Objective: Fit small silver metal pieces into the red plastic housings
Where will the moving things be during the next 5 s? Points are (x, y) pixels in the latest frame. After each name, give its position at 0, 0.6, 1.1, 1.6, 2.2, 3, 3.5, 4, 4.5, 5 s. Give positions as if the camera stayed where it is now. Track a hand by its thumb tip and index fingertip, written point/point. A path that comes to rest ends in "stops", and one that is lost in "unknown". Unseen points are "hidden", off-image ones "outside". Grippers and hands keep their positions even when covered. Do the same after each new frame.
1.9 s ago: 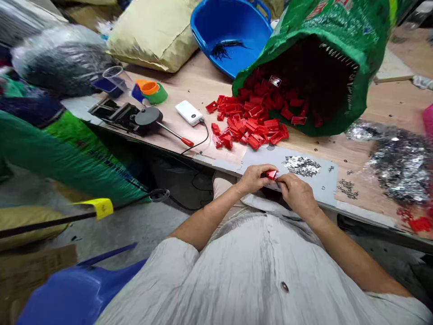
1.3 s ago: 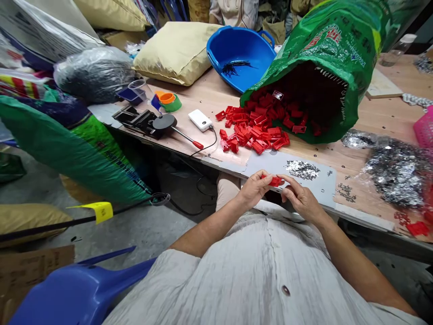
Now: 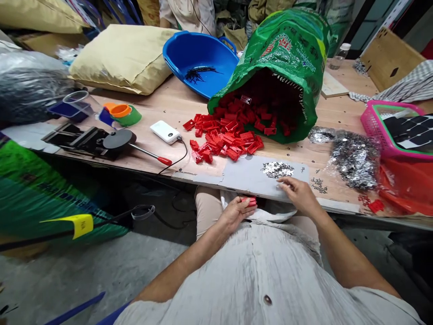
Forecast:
red plastic housing: hidden hidden hidden (228, 176) (241, 182) (250, 195) (250, 194) (255, 202) (258, 206) (246, 194)
thin metal hand tool: hidden (307, 167) (310, 167) (300, 172) (278, 187) (267, 192) (275, 183) (268, 186) (268, 192) (271, 170)
left hand: (252, 200)/(246, 202) (249, 192)/(247, 191) (212, 159)/(208, 148) (228, 166)/(225, 169) (253, 189)/(247, 177) (260, 201)/(256, 186) (260, 202)/(256, 188) (263, 207)/(263, 194) (266, 213)/(265, 199) (252, 200)/(248, 190)
right hand: (280, 185)/(277, 183) (304, 169)/(303, 168) (305, 170)/(306, 170) (290, 176)/(291, 176) (267, 188)/(269, 188) (260, 192)/(256, 193) (264, 187)/(264, 188) (258, 196)/(269, 195) (264, 202)/(267, 199) (266, 174)/(265, 173)

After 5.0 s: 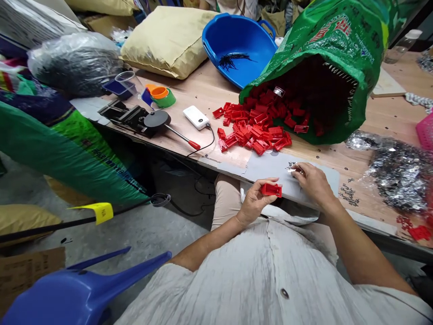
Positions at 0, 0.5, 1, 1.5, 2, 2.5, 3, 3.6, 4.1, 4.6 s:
red plastic housing: (271, 190) (267, 183) (271, 182) (275, 184) (277, 185) (270, 181) (273, 181) (273, 181) (271, 184) (277, 190)
thin metal hand tool: (298, 171) (297, 177) (296, 185) (297, 190) (296, 190) (296, 189) (289, 189) hidden hidden hidden
left hand: (277, 198)/(274, 187) (268, 186)/(266, 172) (272, 186)/(271, 169) (278, 188)/(277, 171) (279, 189)/(280, 173) (277, 188)/(277, 177) (277, 188)/(282, 177) (274, 187)/(282, 179) (280, 184)/(275, 182) (277, 182)/(276, 188)
right hand: (292, 173)/(290, 172) (292, 166)/(291, 166) (286, 185)/(284, 185) (286, 190)/(283, 190) (284, 195)/(284, 191) (289, 189)/(282, 182) (284, 189)/(279, 186) (282, 188)/(278, 188) (287, 194)/(281, 181) (288, 194)/(280, 185)

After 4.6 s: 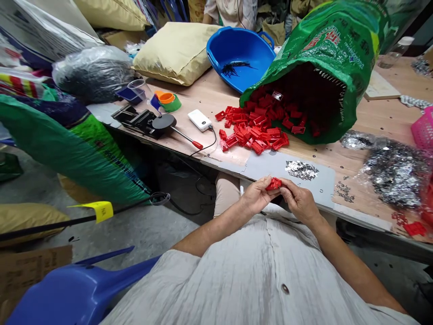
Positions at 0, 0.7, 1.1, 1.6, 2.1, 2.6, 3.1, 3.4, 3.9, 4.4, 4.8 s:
red plastic housing: (273, 184) (263, 196) hidden hidden hidden hidden hidden hidden hidden hidden hidden
red plastic housing: hidden (256, 148) (256, 147) (257, 161) (265, 180) (270, 181) (270, 181) (269, 183) (273, 183) stops
thin metal hand tool: hidden hidden hidden hidden hidden (320, 180) (310, 176) (332, 172) (329, 177) (326, 182) (292, 189)
left hand: (273, 177)/(272, 183) (270, 192)/(265, 191) (271, 197)/(268, 193) (266, 186)/(266, 182) (269, 175)/(267, 170) (270, 180)/(270, 171) (272, 183)/(269, 175) (273, 184)/(267, 177) (275, 185)/(268, 178) (280, 191)/(274, 180) (282, 195)/(280, 180)
right hand: (283, 188)/(276, 181) (273, 172)/(271, 167) (257, 153)/(260, 147) (263, 158)/(266, 163) (274, 182)/(276, 189) (314, 180)/(312, 181) (305, 177)/(304, 177) (323, 175)/(320, 174) (350, 176)/(348, 177) (313, 181)/(313, 180) (285, 188)/(281, 187)

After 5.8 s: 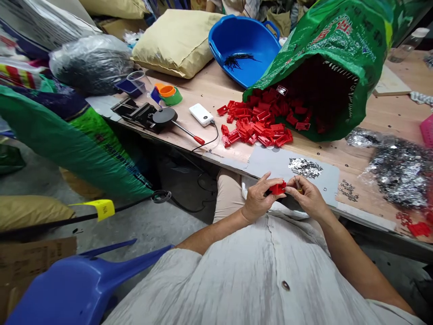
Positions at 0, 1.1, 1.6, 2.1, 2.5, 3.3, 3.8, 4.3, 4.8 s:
red plastic housing: (277, 188) (282, 195) (279, 190) (276, 186) (276, 186) (275, 183) (278, 179) stops
thin metal hand tool: (297, 184) (296, 189) (293, 187) (316, 175) (316, 174) (316, 171) (300, 182) stops
left hand: (286, 197)/(284, 183) (289, 205)/(286, 190) (283, 196)/(278, 185) (281, 190)/(277, 182) (281, 191)/(277, 181) (279, 188)/(276, 175) (281, 181)/(279, 166) (281, 181)/(282, 167) (283, 184)/(283, 170)
right hand: (286, 187)/(288, 189) (289, 197)/(293, 193) (291, 191)/(290, 190) (309, 176)/(308, 175) (309, 174)/(310, 175) (308, 171)/(309, 171) (293, 183)/(286, 180) (290, 188)/(283, 187) (292, 186)/(288, 181)

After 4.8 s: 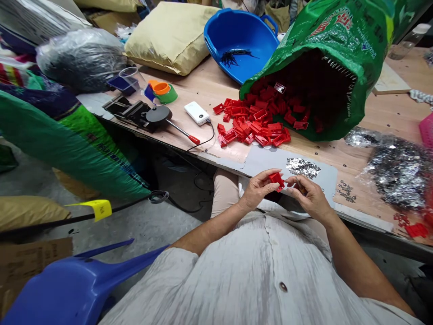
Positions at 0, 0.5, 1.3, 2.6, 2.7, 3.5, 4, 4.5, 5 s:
red plastic housing: hidden hidden hidden hidden hidden hidden (275, 141) (274, 169) (276, 182)
left hand: (280, 186)/(280, 171) (277, 182)/(280, 171) (275, 181)/(279, 174) (268, 176)/(272, 180) (270, 177)/(274, 181) (267, 192)/(263, 188) (268, 194)/(264, 193) (270, 184)/(265, 167) (280, 190)/(279, 177)
right hand: (289, 188)/(285, 182) (285, 183)/(280, 181) (281, 183)/(277, 183) (280, 190)/(274, 179) (282, 188)/(275, 180) (279, 169)/(277, 163) (275, 145)/(276, 144) (281, 169)/(284, 173) (284, 182)/(285, 187)

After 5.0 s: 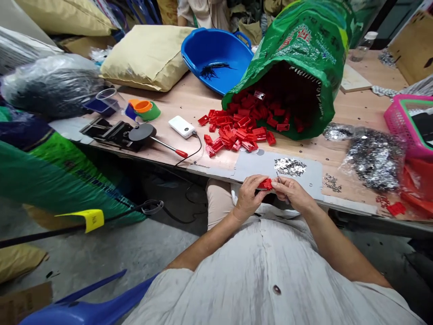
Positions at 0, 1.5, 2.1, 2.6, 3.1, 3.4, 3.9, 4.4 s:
thin metal hand tool: hidden (342, 178) (388, 192) (370, 189) (345, 186) (351, 188) (358, 184) (349, 186)
right hand: (272, 183)/(275, 188) (337, 178)/(335, 177) (394, 199)/(392, 200) (363, 191)/(361, 190) (338, 188)/(336, 185) (342, 188)/(341, 186) (350, 185)/(347, 184) (342, 186)/(341, 186)

